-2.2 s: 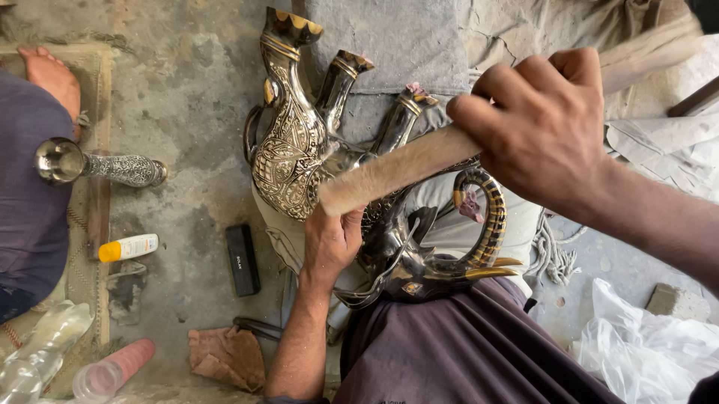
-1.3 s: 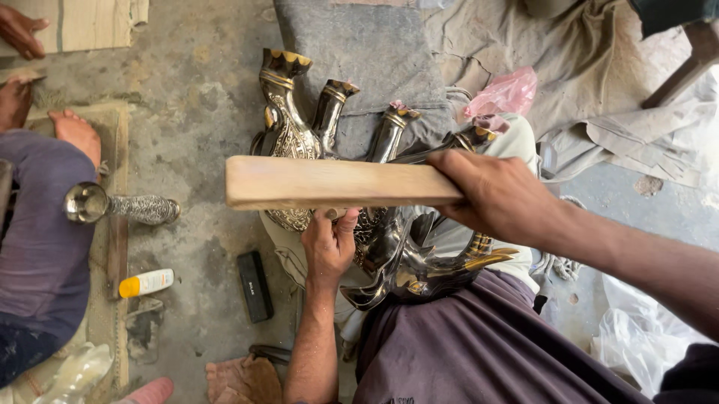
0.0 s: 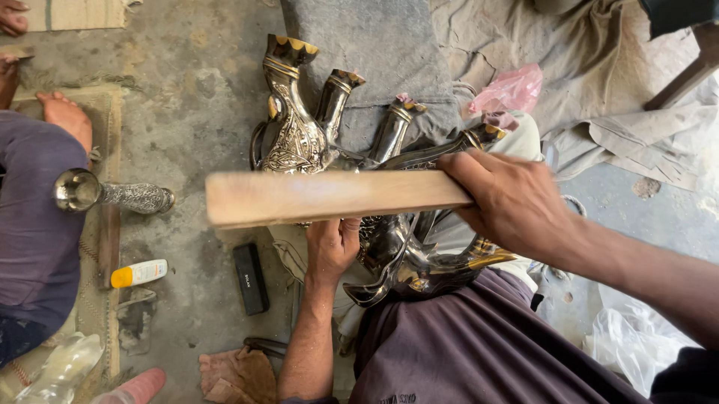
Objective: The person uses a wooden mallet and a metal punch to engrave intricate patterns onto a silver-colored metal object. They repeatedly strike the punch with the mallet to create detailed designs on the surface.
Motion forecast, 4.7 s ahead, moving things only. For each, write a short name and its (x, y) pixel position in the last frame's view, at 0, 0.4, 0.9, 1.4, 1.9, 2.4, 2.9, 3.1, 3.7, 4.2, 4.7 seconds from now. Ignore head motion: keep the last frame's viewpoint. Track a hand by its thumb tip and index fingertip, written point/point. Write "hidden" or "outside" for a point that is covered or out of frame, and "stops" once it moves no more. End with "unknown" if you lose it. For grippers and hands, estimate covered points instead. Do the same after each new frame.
wooden stick mallet: (376, 193) (387, 190) (378, 194) (402, 190) (396, 109) (380, 110) (386, 112) (396, 92) (406, 87) (382, 93) (392, 92)
left hand: (357, 209)/(353, 198) (363, 210)/(357, 194) (361, 212)/(360, 204) (366, 209)/(358, 196) (368, 189)/(355, 179) (368, 190)/(357, 179) (366, 189)/(356, 175) (367, 190)/(357, 176) stops
right hand: (453, 199)/(452, 166) (455, 190)/(456, 161) (450, 192)/(450, 169) (466, 177)/(473, 164) (451, 175)/(467, 130) (457, 153)/(453, 126) (462, 149)/(454, 132) (460, 157)/(458, 129) (446, 160)/(451, 133) (459, 151)/(449, 133) (456, 155)/(454, 134)

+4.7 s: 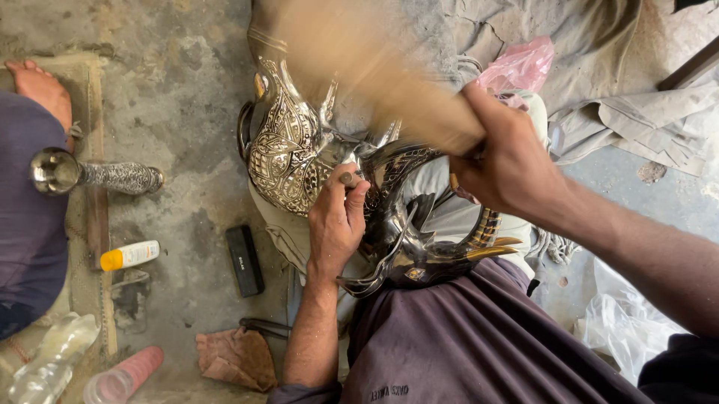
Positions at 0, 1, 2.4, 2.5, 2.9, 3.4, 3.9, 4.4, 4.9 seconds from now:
wooden stick mallet: (388, 79) (358, 152) (502, 93) (487, 105) (482, 144) (480, 136) (510, 105) (489, 152) (489, 120)
metal punch: (349, 180) (329, 212) (361, 205) (369, 206) (369, 204) stops
left hand: (364, 188)/(354, 170) (347, 203)/(340, 202) (380, 211)/(368, 191) (384, 211)/(372, 192) (382, 211)/(372, 191) (382, 210)/(371, 192) (383, 211)/(372, 190) (378, 214)/(373, 196) (378, 213)/(372, 190)
right hand: (457, 149)/(455, 127) (445, 170)/(437, 130) (520, 158)/(536, 112) (518, 152)/(532, 110) (507, 133)/(485, 121) (490, 142)/(474, 106) (481, 135)/(476, 114) (501, 134)/(471, 111) (486, 137)/(486, 84)

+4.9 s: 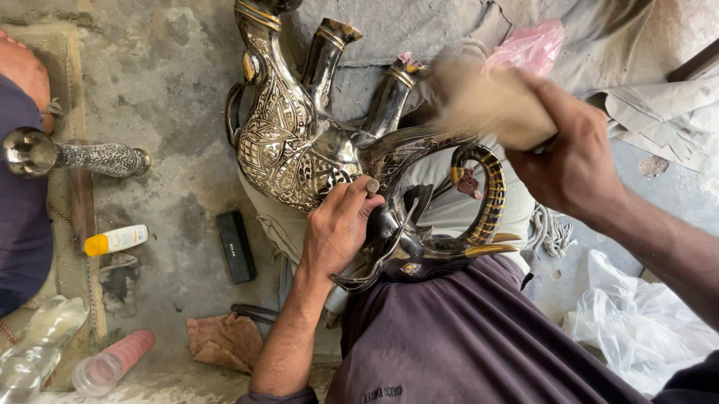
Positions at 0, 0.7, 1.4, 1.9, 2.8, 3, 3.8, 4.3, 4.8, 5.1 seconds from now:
wooden stick mallet: (506, 110) (499, 150) (505, 124) (488, 98) (404, 168) (390, 141) (382, 135) (375, 151) (374, 165) (381, 158)
metal punch: (372, 187) (376, 186) (379, 185) (333, 194) (344, 193) (346, 193) (350, 189) (350, 187) (351, 194) (335, 201)
left hand: (378, 202)/(372, 178) (376, 204)/(375, 175) (377, 202)/(376, 175) (358, 198)/(345, 189) (361, 198)/(348, 187) (366, 198)/(353, 189) (364, 200)/(353, 191) (362, 197)/(352, 188) (360, 191)/(348, 187) (354, 197)/(346, 192)
right hand: (500, 128)/(507, 69) (522, 134)/(493, 98) (512, 140)/(503, 88) (520, 164)/(552, 111) (470, 177)/(482, 134) (455, 179)/(477, 144) (447, 177)/(469, 141) (449, 174)/(467, 142) (448, 179)/(465, 153) (453, 175)/(466, 147)

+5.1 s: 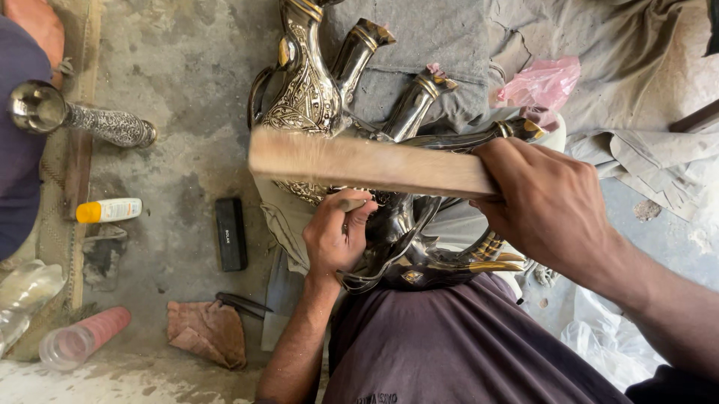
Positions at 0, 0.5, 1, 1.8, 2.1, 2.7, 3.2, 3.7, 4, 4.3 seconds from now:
wooden stick mallet: (404, 168) (424, 192) (423, 192) (624, 110) (599, 95) (427, 122) (427, 128) (406, 56) (412, 105) (424, 140)
metal punch: (352, 204) hidden hidden (340, 167) (374, 152) (379, 151) (379, 150) (381, 148) (381, 153) (381, 164)
left hand: (372, 203)/(363, 197) (375, 213)/(365, 209) (374, 215)/(366, 209) (368, 176)/(349, 160) (397, 164)/(381, 132) (402, 159)/(385, 152) (399, 160)/(386, 151) (399, 161)/(384, 152) (401, 163)/(387, 159) (399, 165)/(388, 163)
right hand: (475, 195)/(493, 169) (467, 179)/(467, 168) (470, 177)/(470, 166) (553, 196)/(575, 180) (523, 186)/(556, 145) (502, 131)/(497, 111) (509, 142)/(504, 117) (509, 137)/(512, 104) (511, 142)/(503, 119) (506, 141)/(504, 126)

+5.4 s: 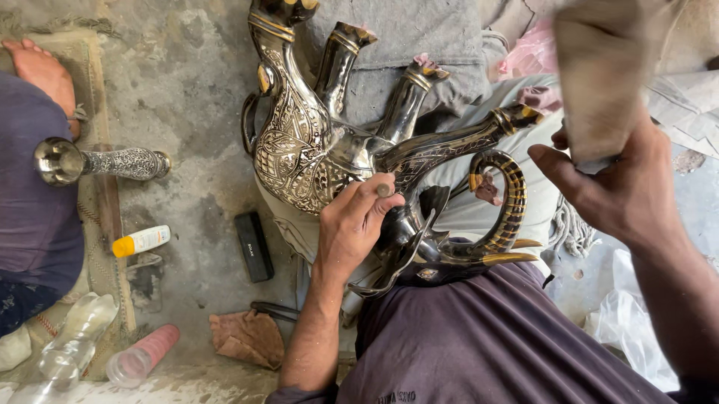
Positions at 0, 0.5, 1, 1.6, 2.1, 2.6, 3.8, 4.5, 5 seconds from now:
wooden stick mallet: (601, 84) (611, 127) (542, 164) (595, 114) (544, 147) (550, 144) (560, 140) (548, 168) (547, 114)
metal punch: (383, 192) (401, 200) (399, 198) (397, 195) (398, 194) (399, 192) (402, 193) (394, 191) (389, 190)
left hand: (401, 199)/(388, 175) (403, 205)/(402, 188) (401, 207)/(401, 193) (404, 204)/(401, 185) (402, 204)/(403, 179) (404, 202)/(403, 174) (402, 200)/(405, 179) (395, 203)/(402, 195) (403, 199)/(394, 180)
right hand: (537, 153)/(570, 127) (549, 172)/(554, 177) (559, 143)/(556, 134) (564, 153)/(568, 130) (574, 145)/(563, 121) (582, 142)/(572, 122) (552, 155)/(564, 139) (571, 151)/(568, 143) (572, 147)/(594, 121)

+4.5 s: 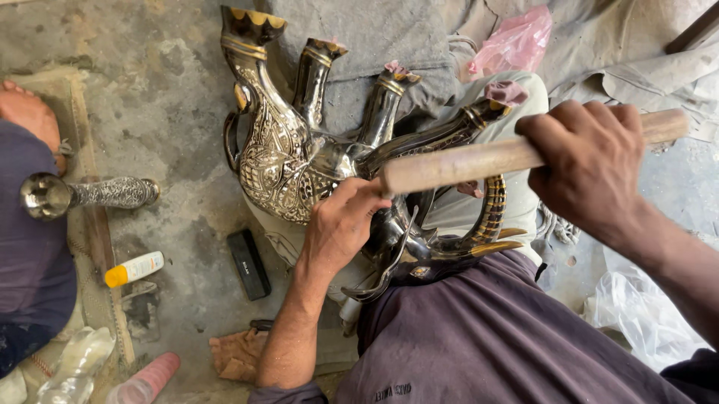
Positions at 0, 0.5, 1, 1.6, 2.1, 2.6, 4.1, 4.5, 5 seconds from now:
wooden stick mallet: (517, 154) (506, 102) (509, 118) (542, 70) (543, 65) (497, 107) (551, 111) (545, 115) (556, 112)
metal punch: (378, 190) (372, 189) (370, 187) (371, 184) (370, 185) (370, 186) hidden hidden (262, 247)
left hand: (380, 201)/(385, 192) (386, 196)/(376, 178) (383, 192)/(374, 175) (382, 194)/(372, 181) (383, 195)/(373, 182) (382, 194)/(373, 179) (439, 397)/(454, 392) outside/(401, 385) (307, 272)/(299, 251)
right hand: (535, 135)/(531, 128) (532, 129)/(548, 103) (528, 117)/(522, 92) (513, 114)/(518, 85) (505, 126)/(509, 103) (510, 121)/(508, 97) (511, 166)/(517, 157) (509, 166)/(513, 157) (515, 170)/(520, 162)

